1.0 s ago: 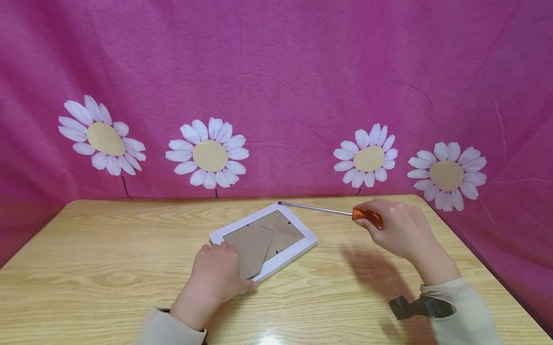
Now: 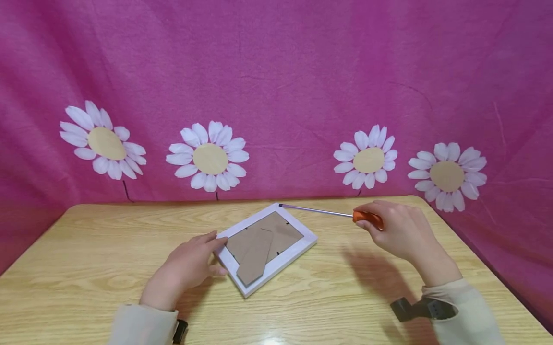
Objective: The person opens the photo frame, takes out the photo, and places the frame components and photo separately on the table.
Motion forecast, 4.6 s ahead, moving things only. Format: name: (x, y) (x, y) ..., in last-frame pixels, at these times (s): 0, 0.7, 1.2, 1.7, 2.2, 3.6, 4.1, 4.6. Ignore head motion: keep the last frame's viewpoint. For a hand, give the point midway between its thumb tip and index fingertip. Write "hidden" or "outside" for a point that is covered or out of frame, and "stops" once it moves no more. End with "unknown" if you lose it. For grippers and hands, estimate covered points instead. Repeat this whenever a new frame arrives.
white photo frame: (264, 245) (265, 245) (267, 240) (273, 241) (282, 241) stops
orange-handled screwdriver: (352, 215) (350, 216) (348, 218) (347, 218) (347, 218) (341, 226) (334, 235) (329, 237)
left hand: (233, 252) (236, 262) (247, 269) (259, 280) (271, 289) (262, 261) stops
right hand: (357, 214) (354, 216) (353, 217) (352, 218) (352, 218) (345, 225) (338, 233) (334, 236)

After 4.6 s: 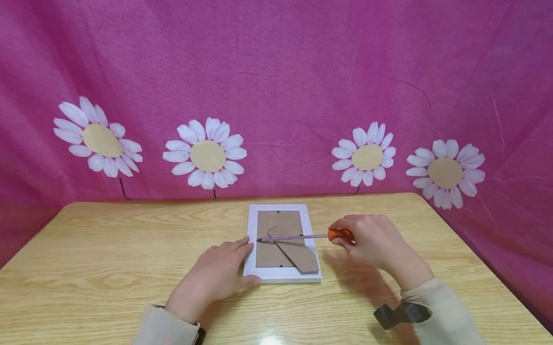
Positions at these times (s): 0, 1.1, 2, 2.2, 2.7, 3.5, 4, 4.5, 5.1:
orange-handled screwdriver: (327, 235) (313, 215) (286, 206) (301, 206) (312, 208) (260, 201) (293, 205) (317, 219) (334, 230)
right hand: (333, 234) (329, 213) (301, 206) (316, 204) (324, 206) (257, 205) (303, 205) (328, 218) (338, 229)

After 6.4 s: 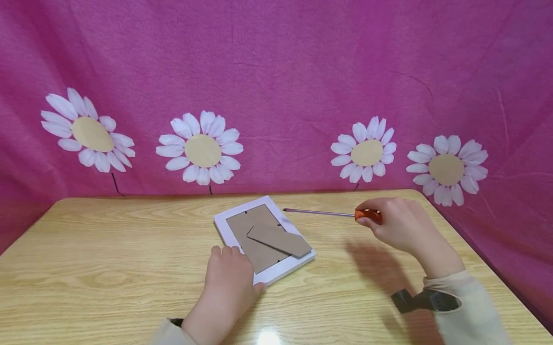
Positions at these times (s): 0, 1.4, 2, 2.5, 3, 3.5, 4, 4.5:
white photo frame: (263, 238) (262, 240) (260, 240) (256, 246) (257, 247) (259, 248) (259, 248) (260, 241)
left hand: (256, 274) (243, 251) (243, 255) (244, 272) (253, 273) (236, 256) (236, 256) (239, 262)

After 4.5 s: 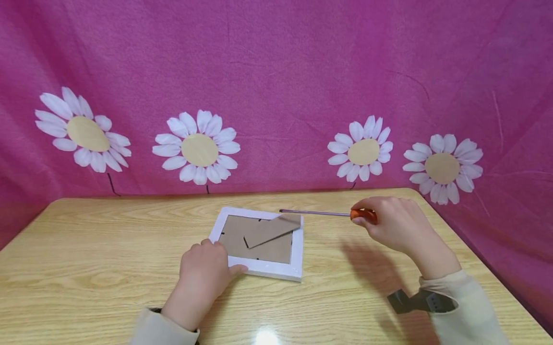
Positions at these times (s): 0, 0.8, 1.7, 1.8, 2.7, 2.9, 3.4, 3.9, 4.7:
white photo frame: (257, 241) (269, 238) (269, 238) (268, 238) (268, 238) (268, 237) (268, 238) (269, 238) hidden
orange-handled screwdriver: (350, 215) (349, 214) (322, 226) (317, 229) (304, 237) (304, 237) (303, 238) (301, 227) (285, 206)
left hand: (237, 261) (243, 262) (237, 250) stops
right hand: (352, 214) (351, 214) (327, 226) (322, 228) (312, 237) (311, 238) (311, 238) (310, 225) (302, 203)

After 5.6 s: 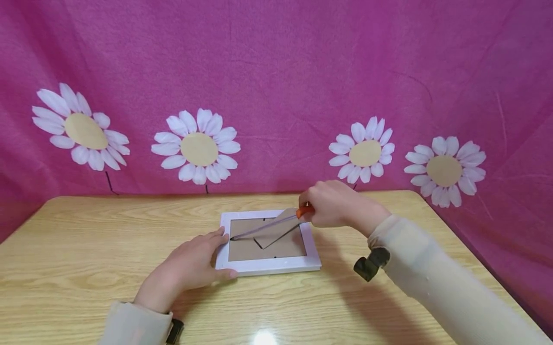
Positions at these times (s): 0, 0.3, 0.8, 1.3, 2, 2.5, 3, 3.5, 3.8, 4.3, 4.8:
white photo frame: (268, 240) (268, 239) (268, 240) (267, 239) (267, 239) (268, 239) (256, 241) (267, 238) stops
orange-handled screwdriver: (296, 214) (297, 210) (284, 204) (256, 198) (252, 196) (266, 191) (227, 193) (258, 201) (281, 205) (306, 211) (328, 214)
right hand: (307, 215) (306, 212) (301, 202) (265, 203) (260, 200) (273, 194) (227, 206) (265, 204) (295, 203) (314, 212) (332, 213)

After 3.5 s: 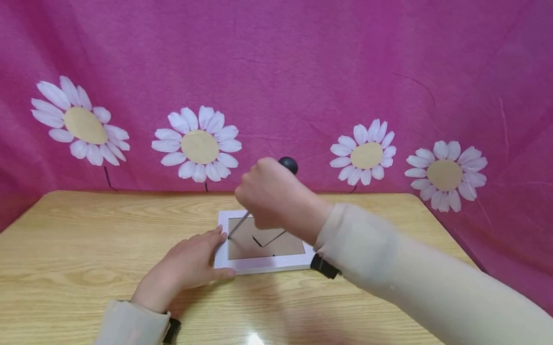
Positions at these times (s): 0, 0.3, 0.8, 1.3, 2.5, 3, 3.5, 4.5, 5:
orange-handled screwdriver: (258, 201) (282, 205) (307, 212) (329, 216) stops
left hand: (238, 250) (238, 251) (237, 251) (236, 250) (236, 261) (232, 244) (229, 251) (243, 264) (250, 259)
right hand: (266, 204) (296, 204) (314, 213) (332, 215) stops

